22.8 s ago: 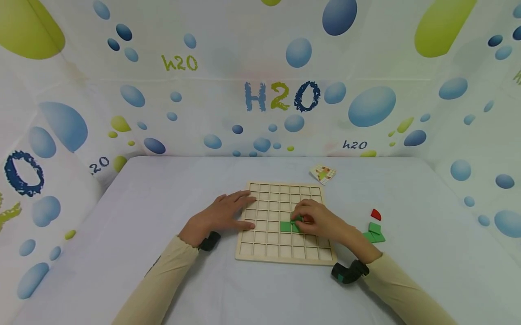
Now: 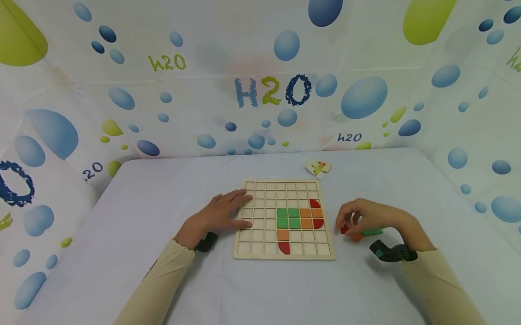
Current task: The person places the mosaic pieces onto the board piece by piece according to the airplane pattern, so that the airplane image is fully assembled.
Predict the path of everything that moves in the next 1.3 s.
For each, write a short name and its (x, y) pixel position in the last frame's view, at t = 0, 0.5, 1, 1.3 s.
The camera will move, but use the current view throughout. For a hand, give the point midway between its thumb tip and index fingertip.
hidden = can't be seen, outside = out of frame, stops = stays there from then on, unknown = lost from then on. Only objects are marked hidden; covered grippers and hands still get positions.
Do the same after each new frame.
orange square tile: (356, 237) (355, 238) (351, 232) (348, 228)
right hand: (335, 232) (347, 238) (343, 233) (340, 229)

